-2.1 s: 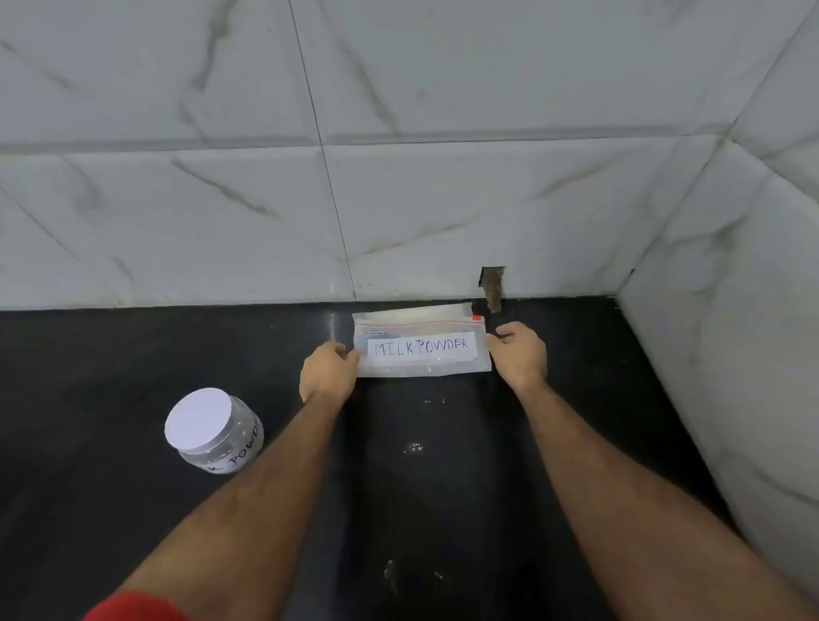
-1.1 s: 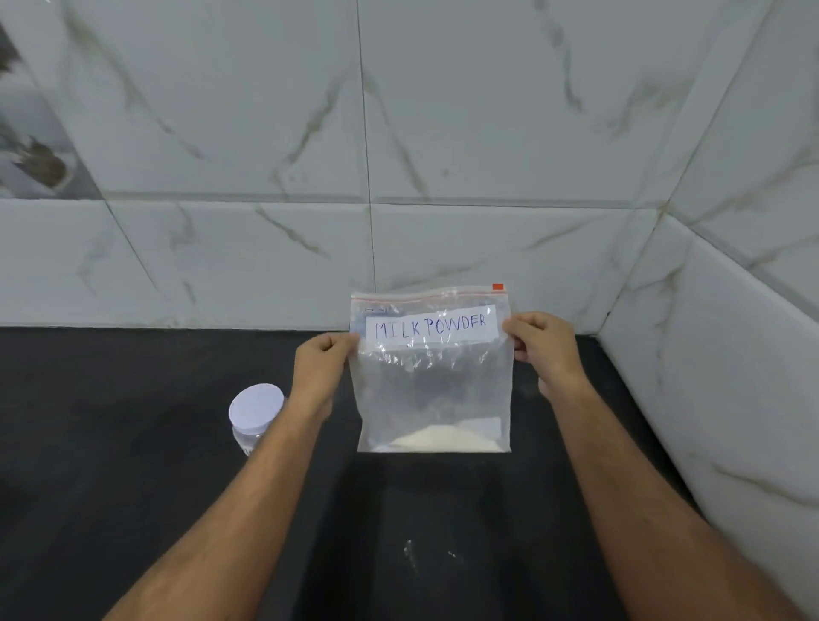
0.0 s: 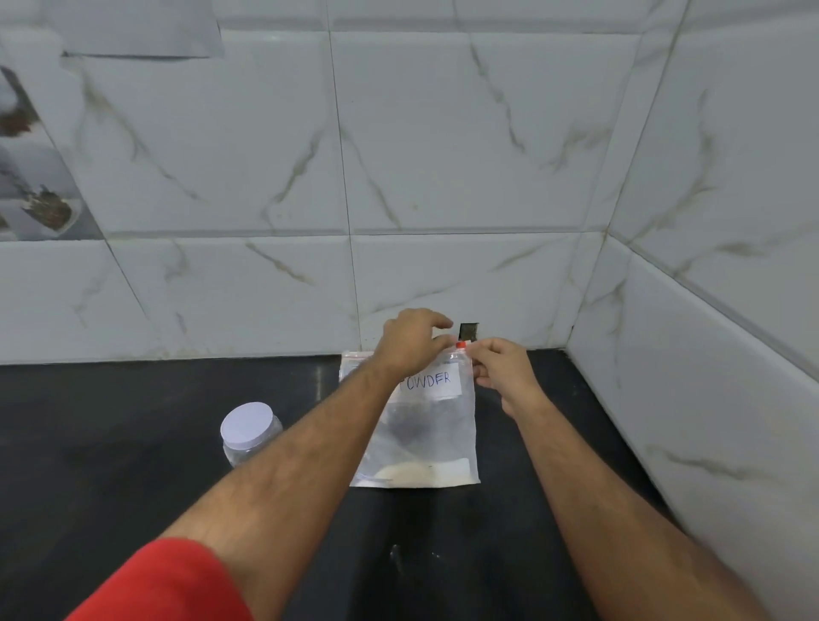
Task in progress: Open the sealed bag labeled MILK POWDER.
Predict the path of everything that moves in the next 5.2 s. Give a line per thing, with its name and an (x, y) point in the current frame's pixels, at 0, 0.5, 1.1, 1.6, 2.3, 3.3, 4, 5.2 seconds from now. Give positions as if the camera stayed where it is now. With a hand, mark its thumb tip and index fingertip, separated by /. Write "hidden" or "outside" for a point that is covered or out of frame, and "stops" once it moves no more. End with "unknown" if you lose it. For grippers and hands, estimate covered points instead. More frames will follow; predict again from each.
clear zip bag labeled MILK POWDER: (420, 421) (420, 422) (419, 421) (415, 418) (413, 415) (422, 408) (434, 407) (433, 408)
left hand: (454, 334)/(451, 323) (466, 350)/(463, 353) (452, 345)/(450, 350) (436, 342)/(434, 346) (410, 343)/(408, 348) (358, 339)/(356, 345) (371, 332)/(374, 336) (398, 349)/(384, 363)
right hand: (467, 346)/(466, 354) (472, 351)/(471, 358) (482, 351)/(479, 360) (465, 341)/(469, 340) (465, 343)/(464, 352) (486, 345)/(485, 355) (441, 351)/(445, 360) (454, 349)/(452, 355)

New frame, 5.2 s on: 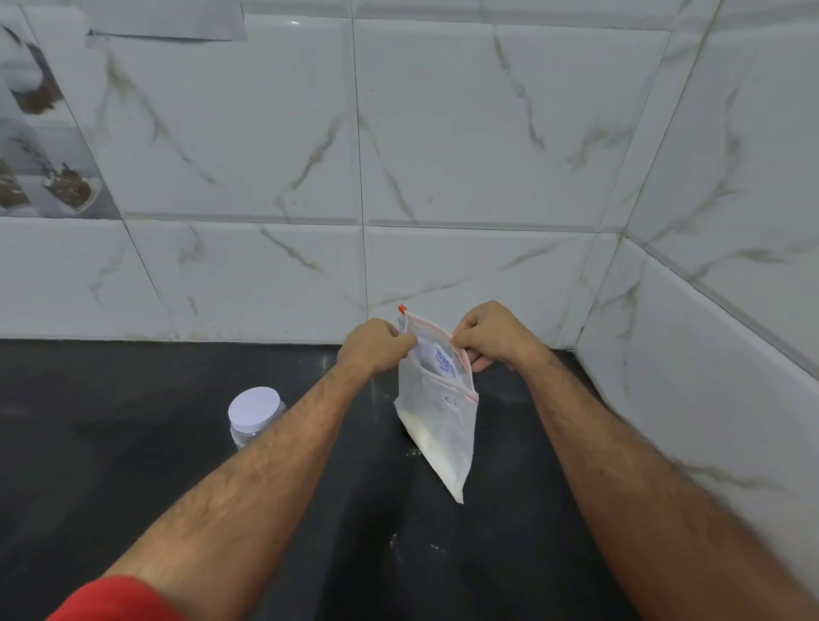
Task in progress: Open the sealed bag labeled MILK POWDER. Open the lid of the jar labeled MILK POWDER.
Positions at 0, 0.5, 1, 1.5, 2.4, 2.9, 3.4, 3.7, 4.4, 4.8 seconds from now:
clear zip bag labeled MILK POWDER: (438, 402) (407, 361) (446, 402) (443, 417) stops
clear jar labeled MILK POWDER: (251, 434) (251, 434) (251, 434) (251, 434) (251, 434) (255, 437) (259, 427) (273, 460) (296, 476) (299, 471)
round white jar lid: (253, 407) (253, 407) (253, 407) (253, 407) (253, 407) (252, 405) (250, 385) (263, 411) (292, 426) (294, 421)
left hand: (405, 341)/(391, 354) (383, 289)/(367, 296) (467, 338)/(447, 346) (411, 396)/(410, 398) (228, 402)/(220, 391) (237, 412)/(243, 407) (246, 388)/(246, 406) (257, 394)/(279, 403) (316, 410)/(318, 404) (315, 394)/(321, 398)
right hand: (461, 344)/(459, 349) (483, 333)/(476, 338) (499, 387)/(498, 387) (513, 405)/(513, 409) (281, 448)/(306, 405) (262, 452)/(281, 420) (240, 443)/(284, 401) (250, 472)/(285, 445) (267, 484)/(297, 451) (289, 483)/(298, 462)

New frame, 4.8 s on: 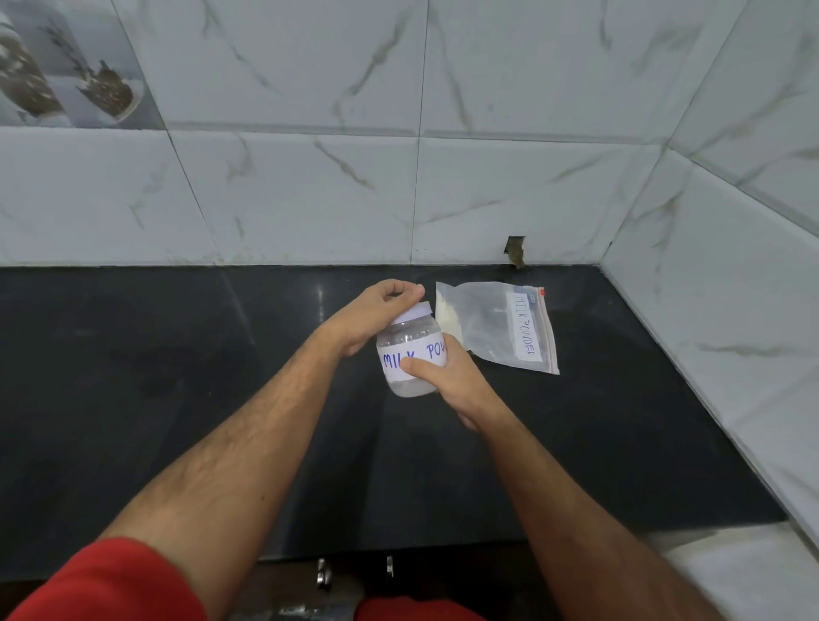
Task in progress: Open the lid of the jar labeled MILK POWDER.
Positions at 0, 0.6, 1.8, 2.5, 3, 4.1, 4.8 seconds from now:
clear jar labeled MILK POWDER: (412, 356) (407, 360) (389, 358) (390, 356) (385, 365) (349, 364) (358, 362)
round white jar lid: (408, 312) (402, 316) (385, 316) (360, 300) (309, 371) hidden (295, 382)
left hand: (425, 289)/(421, 295) (411, 323)/(401, 295) (398, 327)/(384, 292) (350, 283)/(357, 302) (293, 347)/(306, 393) (321, 377)/(332, 358) (332, 318)/(338, 307)
right hand: (403, 366)/(410, 348) (393, 373)/(421, 336) (368, 377)/(404, 334) (370, 380)/(405, 338) (368, 392)/(401, 348) (329, 393)/(362, 353) (407, 363)/(424, 328)

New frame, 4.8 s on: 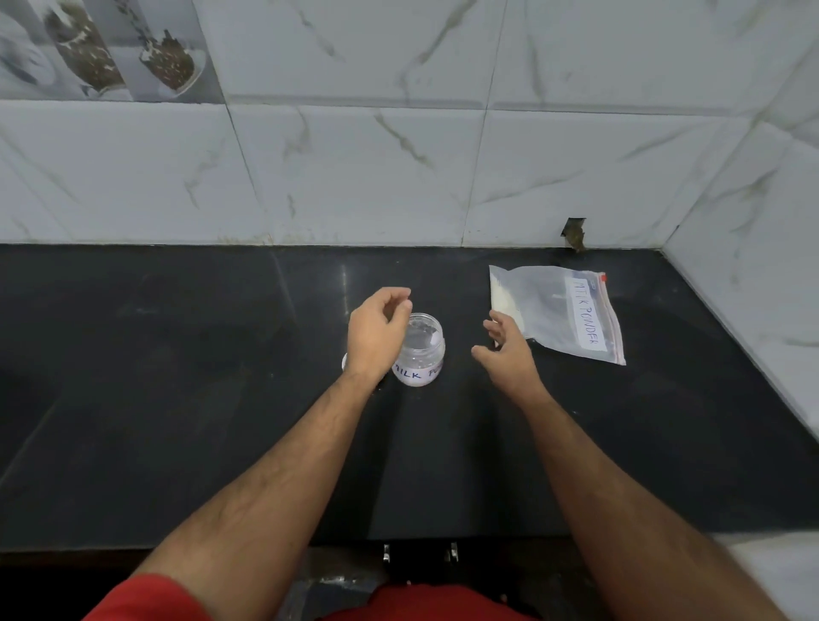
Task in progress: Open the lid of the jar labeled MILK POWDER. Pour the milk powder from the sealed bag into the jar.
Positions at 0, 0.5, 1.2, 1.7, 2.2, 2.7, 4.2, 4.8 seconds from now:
clear zip bag labeled MILK POWDER: (557, 310) (557, 310) (545, 306) (567, 296) (549, 291) (537, 280) (543, 335) (534, 336)
left hand: (404, 303)/(408, 292) (543, 306)/(539, 295) (591, 319)/(579, 311) (616, 249)/(598, 261) (569, 251)/(575, 253) (508, 222)/(512, 224) (557, 350)/(506, 255) (519, 316)/(467, 266)
right hand: (474, 351)/(490, 315) (605, 331)/(607, 321) (619, 338)/(614, 335) (612, 281)/(604, 274) (601, 246)/(612, 244) (610, 225)/(594, 226) (561, 280)/(546, 282) (579, 277)/(560, 281)

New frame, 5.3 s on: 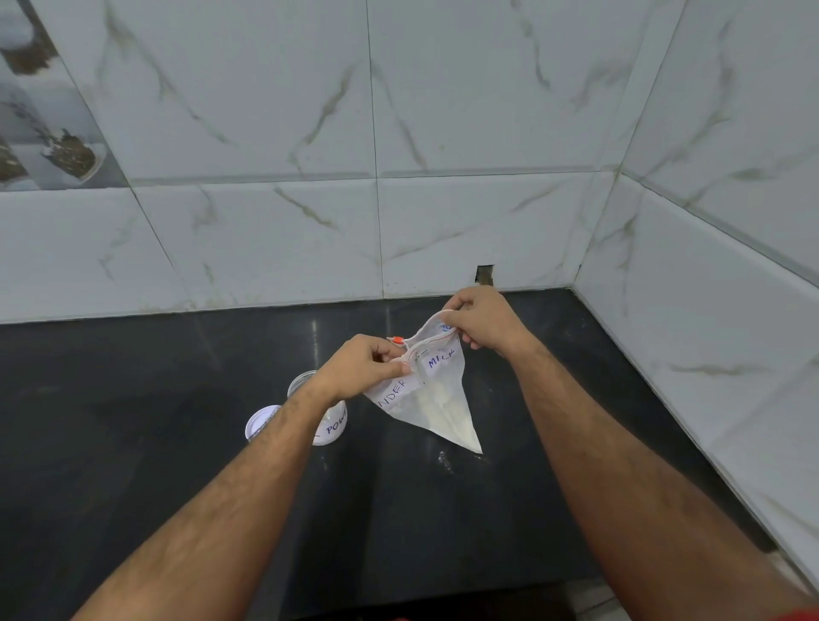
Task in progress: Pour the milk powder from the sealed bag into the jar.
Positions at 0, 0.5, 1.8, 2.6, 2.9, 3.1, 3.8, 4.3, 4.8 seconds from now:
clear zip bag labeled MILK POWDER: (430, 384) (428, 384) (379, 290) (351, 296) (369, 293) (374, 270) (391, 229) (379, 219) (341, 277)
left hand: (409, 369)/(411, 368) (405, 373)/(385, 366) (316, 268)/(312, 270) (282, 270)/(284, 278) (316, 235)/(298, 252) (342, 203)/(329, 214) (349, 152)/(348, 165) (331, 173)/(333, 182) (269, 284)/(269, 280)
right hand: (445, 315)/(444, 320) (439, 318)/(435, 323) (440, 272)/(428, 280) (426, 274)/(425, 279) (435, 283)/(435, 284) (436, 288)/(426, 293) (435, 336)/(376, 307) (463, 292)/(407, 252) (434, 262)/(417, 253)

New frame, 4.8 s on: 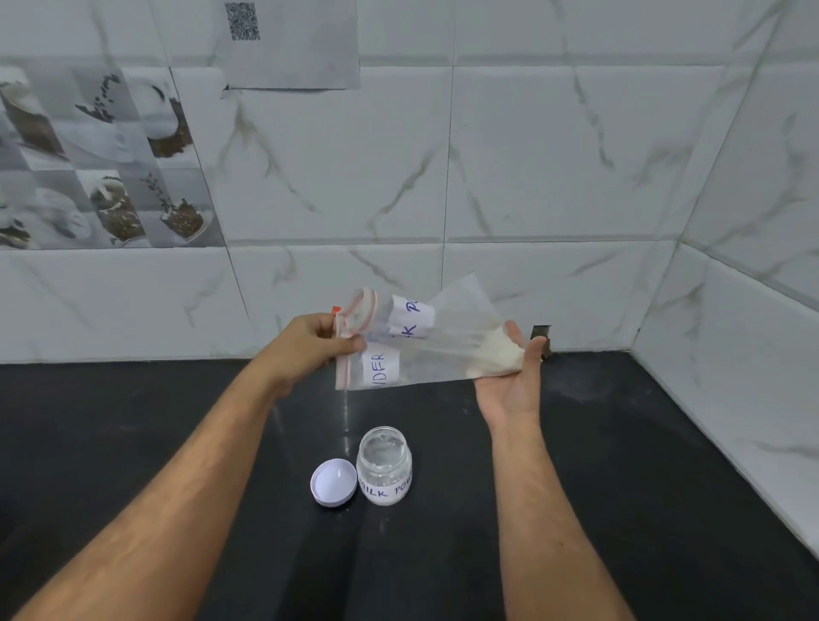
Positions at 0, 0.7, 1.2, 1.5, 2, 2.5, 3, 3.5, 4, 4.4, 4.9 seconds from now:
clear zip bag labeled MILK POWDER: (430, 339) (435, 389) (419, 390) (410, 389) (401, 387) (410, 385) (402, 389) (401, 389) (374, 385) (349, 391) (361, 384)
left hand: (365, 343)/(363, 339) (381, 423)/(367, 429) (372, 440)/(371, 426) (372, 447)/(369, 427) (369, 449)/(365, 424) (370, 448)/(365, 430) (370, 445)/(367, 443) (371, 444)/(368, 431) (364, 443)/(365, 438) (363, 444)/(363, 436) (364, 441)/(369, 441)
right hand: (528, 331)/(496, 317) (503, 346)/(491, 350) (465, 336)/(476, 330) (452, 337)/(465, 324) (431, 329)/(449, 313) (530, 330)/(474, 328) (485, 345)/(457, 323) (427, 357)/(448, 343) (403, 349)/(399, 342) (363, 337)/(357, 346) (397, 377)/(380, 378)

